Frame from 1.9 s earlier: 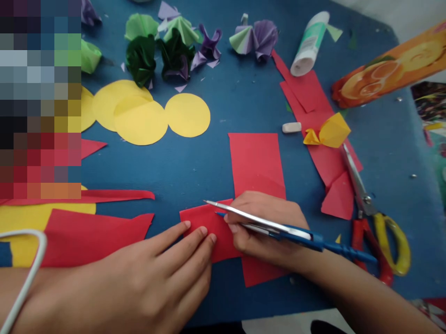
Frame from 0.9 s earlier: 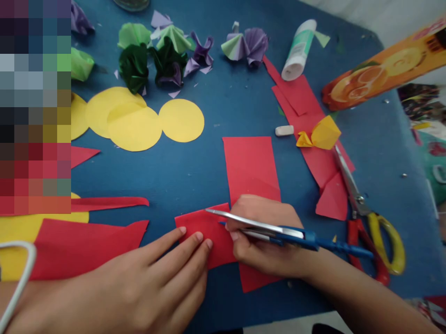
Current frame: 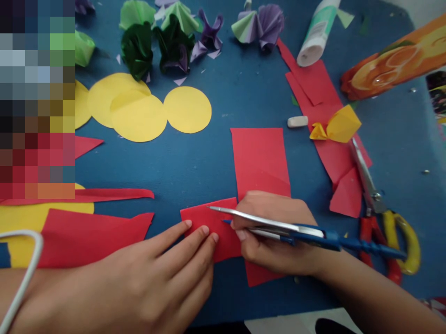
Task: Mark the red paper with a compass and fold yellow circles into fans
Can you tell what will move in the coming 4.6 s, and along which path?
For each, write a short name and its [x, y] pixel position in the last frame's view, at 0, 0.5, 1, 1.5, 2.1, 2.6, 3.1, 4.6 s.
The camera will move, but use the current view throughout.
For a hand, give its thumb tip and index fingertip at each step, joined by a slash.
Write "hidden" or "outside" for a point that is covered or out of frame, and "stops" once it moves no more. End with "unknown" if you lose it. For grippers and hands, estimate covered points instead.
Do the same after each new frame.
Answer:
blue and silver drawing compass: [307, 235] [300, 245] [304, 243] [300, 247] [304, 245] [305, 243] [313, 236] [307, 242]
right hand: [239, 221]/[233, 234] [236, 223]/[231, 238] [237, 223]/[234, 237] [236, 223]/[231, 238] [238, 225]/[233, 243] stops

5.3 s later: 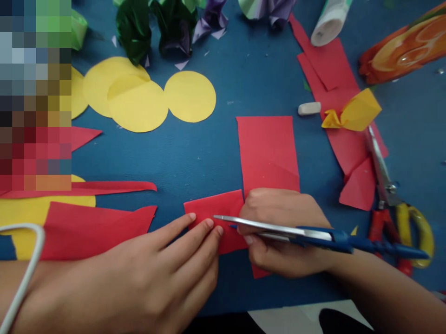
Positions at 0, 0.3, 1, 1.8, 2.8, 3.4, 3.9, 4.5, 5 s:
blue and silver drawing compass: [315, 237] [320, 236] [313, 239] [317, 220] [320, 224] [319, 223] [328, 213] [326, 215] [353, 225]
left hand: [201, 289]/[220, 256] [203, 286]/[221, 254] [201, 285]/[221, 255] [210, 273]/[226, 253] [204, 273]/[227, 251] stops
right hand: [245, 226]/[241, 240] [247, 225]/[245, 241] [249, 229]/[246, 244] [259, 210]/[252, 220] [252, 213]/[253, 227] [254, 215]/[258, 231] [259, 208]/[259, 222] [259, 214]/[266, 231] [262, 203]/[259, 213]

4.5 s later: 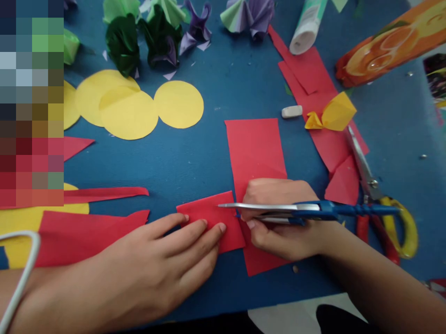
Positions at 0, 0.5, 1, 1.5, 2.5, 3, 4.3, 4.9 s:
blue and silver drawing compass: [307, 211] [327, 218] [216, 209] [195, 203] [196, 197] [197, 202] [301, 228] [311, 221]
small white eraser: [292, 111] [292, 111] [292, 111] [260, 170] [233, 198] hidden [277, 167] [277, 167]
left hand: [198, 271]/[219, 250] [198, 271]/[219, 250] [214, 293]/[231, 252] [210, 277]/[220, 236] [208, 266]/[217, 231] [211, 266]/[223, 231] [208, 279]/[227, 257] [208, 278]/[226, 254]
right hand: [248, 213]/[254, 229] [249, 202]/[245, 212] [267, 177]/[238, 158] [263, 178]/[254, 169] [232, 218]/[220, 216] [278, 171]/[267, 162] [248, 219]/[237, 227] [249, 214]/[245, 225]

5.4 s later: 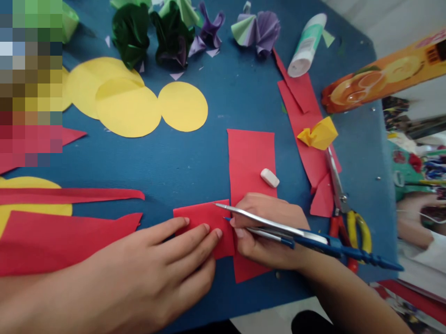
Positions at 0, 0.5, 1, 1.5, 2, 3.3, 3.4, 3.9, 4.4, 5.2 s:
blue and silver drawing compass: [303, 238] [302, 241] [303, 252] [307, 243] [307, 233] [302, 245] [305, 242] [308, 236] [312, 241] [297, 247]
right hand: [238, 223]/[235, 234] [236, 222]/[232, 232] [232, 232]/[230, 245] [236, 225]/[234, 239] [237, 218]/[235, 232] [236, 227]/[237, 245] [237, 225]/[241, 243] [236, 221]/[233, 227] [241, 228]/[244, 246] [242, 232]/[244, 249]

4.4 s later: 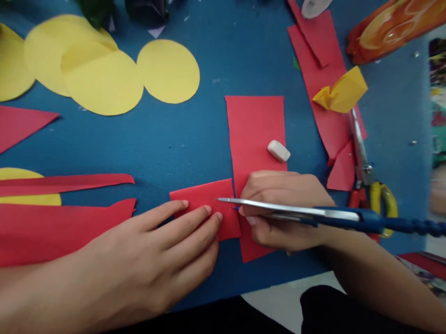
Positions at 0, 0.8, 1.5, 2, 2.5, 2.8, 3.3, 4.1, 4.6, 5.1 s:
blue and silver drawing compass: [334, 216] [315, 223] [319, 227] [325, 224] [337, 208] [324, 209] [323, 206] [320, 212] [323, 207] [315, 203]
right hand: [247, 207]/[251, 226] [248, 211]/[250, 229] [245, 212]/[243, 227] [249, 212]/[254, 230] [246, 196]/[247, 208] [249, 196]/[246, 207] [247, 195]/[244, 207] [241, 197]/[236, 207] [241, 192]/[235, 202] [243, 193]/[237, 203]

